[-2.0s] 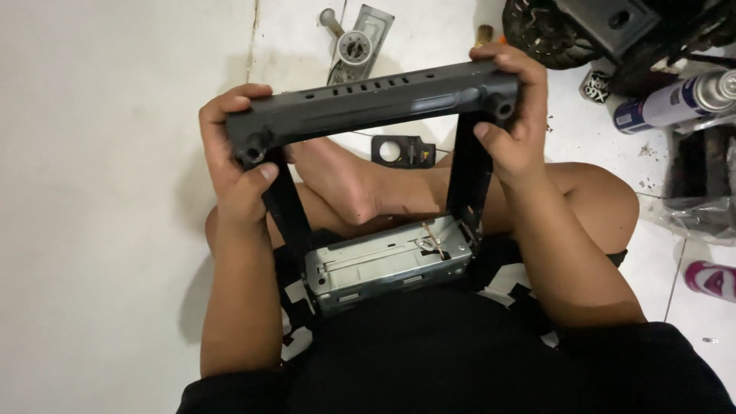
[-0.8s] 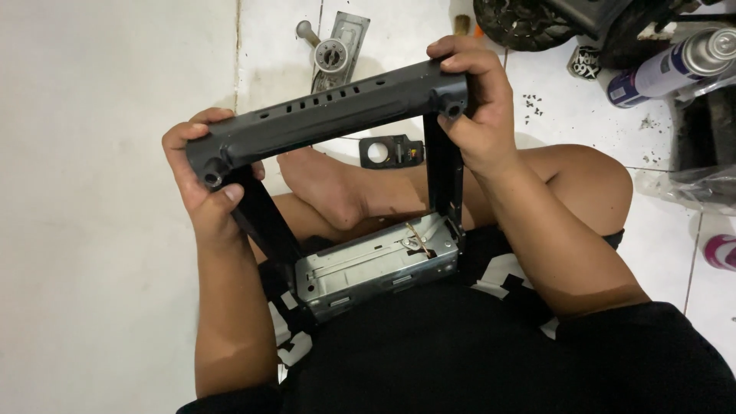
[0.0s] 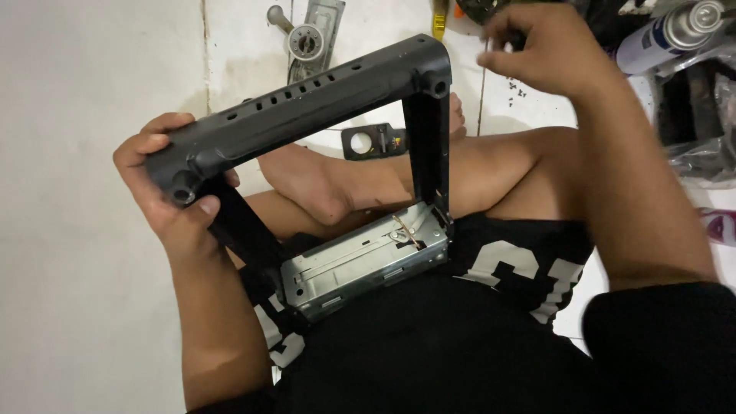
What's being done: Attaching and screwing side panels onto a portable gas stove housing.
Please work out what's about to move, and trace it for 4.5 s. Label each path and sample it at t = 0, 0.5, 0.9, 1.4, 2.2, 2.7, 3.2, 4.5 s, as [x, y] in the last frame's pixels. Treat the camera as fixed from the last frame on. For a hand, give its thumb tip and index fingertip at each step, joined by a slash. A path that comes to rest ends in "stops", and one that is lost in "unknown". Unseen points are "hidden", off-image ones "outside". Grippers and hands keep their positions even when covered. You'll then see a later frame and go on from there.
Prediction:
black gas stove housing: [322, 167] [324, 167] [317, 174] [262, 218] [136, 135] [157, 125] [162, 126] [159, 119]
small screw: hidden hidden hidden hidden [211, 203] [185, 195] [182, 193] [193, 202]
left hand: [214, 197]/[156, 140] [215, 193]/[160, 137] [211, 191]/[153, 132] [192, 221]/[111, 175] [203, 176]/[45, 164] [216, 168]/[76, 160] [222, 172]/[95, 154] [237, 172]/[114, 163]
right hand: [488, 55]/[489, 25] [532, 95]/[526, 80] [529, 88]/[533, 76] unknown

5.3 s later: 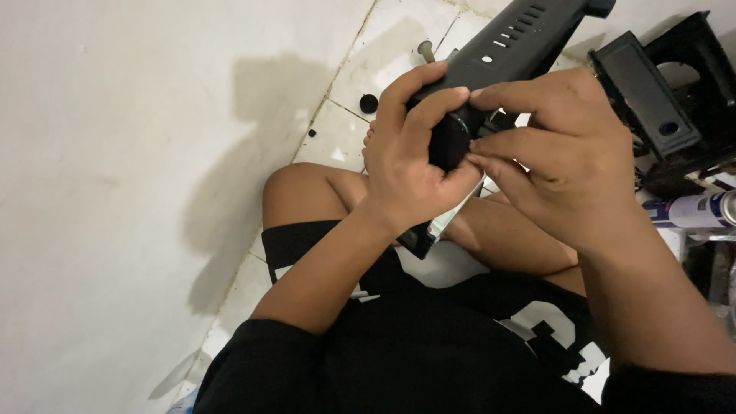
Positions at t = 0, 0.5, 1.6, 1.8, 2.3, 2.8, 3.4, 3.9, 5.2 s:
black gas stove housing: [489, 86] [490, 88] [500, 105] [501, 105] [496, 106] [494, 101] [501, 104] stops
black-handled screwdriver: hidden hidden [559, 199] [558, 200] [542, 202] [537, 205] [535, 213] [545, 200] [532, 212]
small screw: [469, 151] [467, 147] [464, 151] [464, 151] [458, 152] [452, 153] [457, 157] [462, 154] [451, 162]
left hand: [476, 149]/[462, 94] [478, 151]/[457, 96] [463, 156]/[458, 98] [463, 157]/[458, 98] [459, 155]/[449, 98] [452, 153]/[444, 97] [457, 159]/[450, 102] [462, 158]/[456, 102] [454, 166]/[451, 111]
right hand: [472, 160]/[478, 154] [469, 155]/[478, 147] [590, 240]/[626, 230] [593, 240]/[628, 229] [561, 242]/[600, 209] [564, 247]/[598, 199] [548, 263]/[580, 223] [567, 230]/[590, 214] [637, 277]/[678, 237]

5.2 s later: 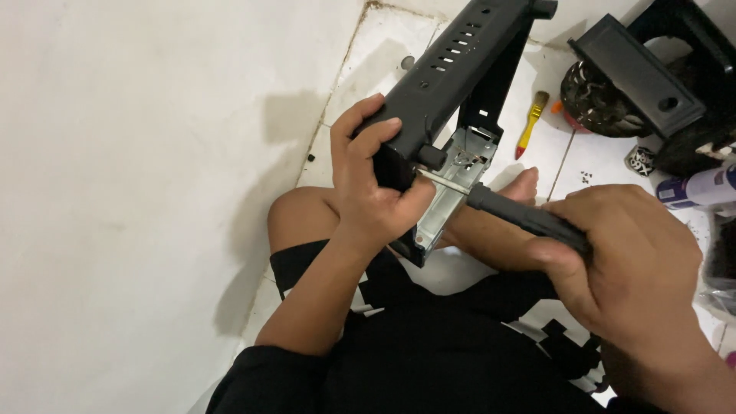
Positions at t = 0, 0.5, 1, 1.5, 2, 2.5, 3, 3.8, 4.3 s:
black-handled screwdriver: [501, 207] [501, 207] [501, 206] [504, 202] [499, 208] [492, 217] [494, 208] [492, 220] [495, 226]

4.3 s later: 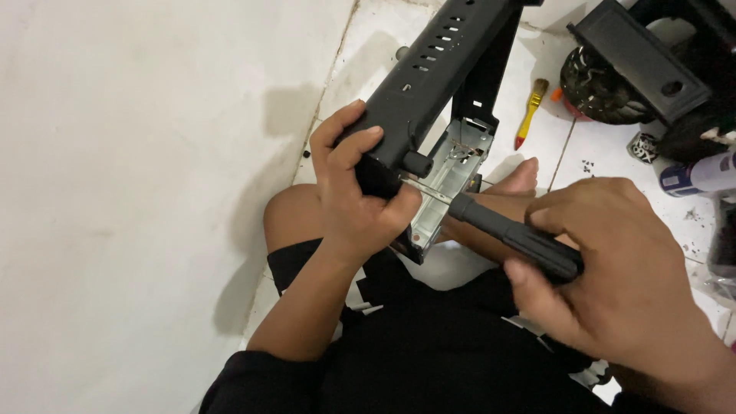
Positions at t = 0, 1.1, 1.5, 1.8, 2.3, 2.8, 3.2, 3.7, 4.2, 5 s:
black gas stove housing: [430, 113] [421, 111] [436, 111] [443, 115] [443, 118] [432, 118] [448, 132] [454, 154] [433, 173] [438, 185]
black-handled screwdriver: [491, 223] [587, 208] [447, 174] [445, 176] [441, 179] [438, 182] [623, 116] [554, 94] [575, 124] [535, 119]
left hand: [403, 180]/[375, 133] [403, 172]/[367, 128] [411, 212]/[386, 134] [419, 223]/[405, 150] [425, 221]/[408, 157] [416, 208]/[385, 147] [383, 195]/[343, 160] [375, 237]/[327, 204] [338, 260]/[289, 203] [395, 169]/[394, 62]
right hand: [511, 270]/[527, 228] [555, 206]/[554, 186] [437, 194]/[424, 166] [430, 201]/[418, 167] [432, 208]/[414, 167] [420, 194]/[413, 163] [571, 124]/[593, 89] [538, 112]/[533, 81] [547, 143]/[537, 82] [524, 133]/[486, 89]

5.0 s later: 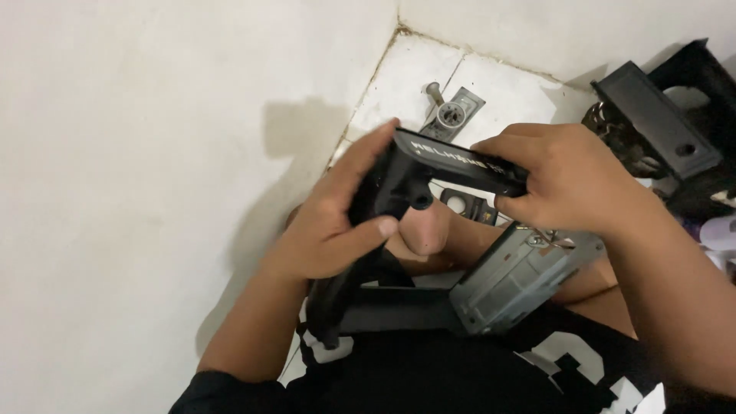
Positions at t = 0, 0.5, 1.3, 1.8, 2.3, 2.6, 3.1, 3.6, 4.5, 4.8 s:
black gas stove housing: [425, 241] [425, 242] [428, 237] [435, 238] [461, 232] [471, 226] stops
black-handled screwdriver: [524, 185] [506, 178] [502, 185] [504, 184] hidden hidden hidden hidden [645, 224] [621, 207]
left hand: [384, 227]/[392, 132] [417, 228]/[416, 146] [428, 225]/[430, 143] [430, 225]/[434, 141] [429, 218]/[433, 141] [428, 213]/[432, 135] [427, 216]/[432, 132] [437, 217]/[436, 139] [424, 219]/[432, 137] [422, 218]/[427, 137]
right hand: [511, 199]/[479, 154] [495, 202]/[468, 160] [488, 208]/[469, 168] [492, 206]/[476, 165] [611, 191]/[616, 169] [623, 231]/[618, 219] [619, 219]/[619, 221] [611, 233]/[617, 229] [604, 189]/[607, 188] [586, 196]/[586, 201]

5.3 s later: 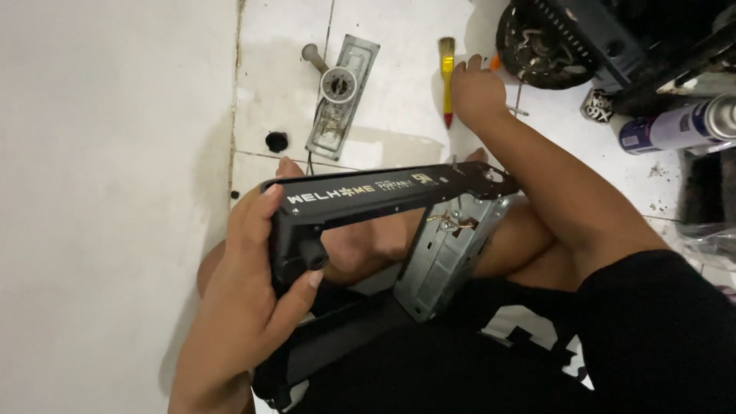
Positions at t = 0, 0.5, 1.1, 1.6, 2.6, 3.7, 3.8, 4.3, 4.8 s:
black gas stove housing: [368, 265] [354, 248] [347, 288] [354, 313] [347, 324] stops
black-handled screwdriver: [509, 109] [506, 96] [480, 72] [455, 218] [462, 240] [475, 233] [462, 236] [443, 227] [435, 216]
small screw: hidden hidden hidden [383, 220] [388, 229] [401, 232] [392, 239] [378, 241] [376, 238]
left hand: [314, 281]/[280, 186] [309, 264]/[280, 175] [321, 280]/[285, 190] [362, 289]/[327, 199] [358, 300]/[326, 208] [360, 300]/[324, 210] [357, 301]/[323, 211] [356, 302]/[321, 212] [354, 311]/[352, 280]
right hand: [464, 89]/[466, 80] [467, 82]/[476, 68] [471, 98]/[467, 85] [402, 232]/[396, 218] [410, 235]/[397, 232] [421, 238]/[412, 231] [410, 248]/[405, 242] [390, 251]/[388, 244] [386, 249]/[388, 238]

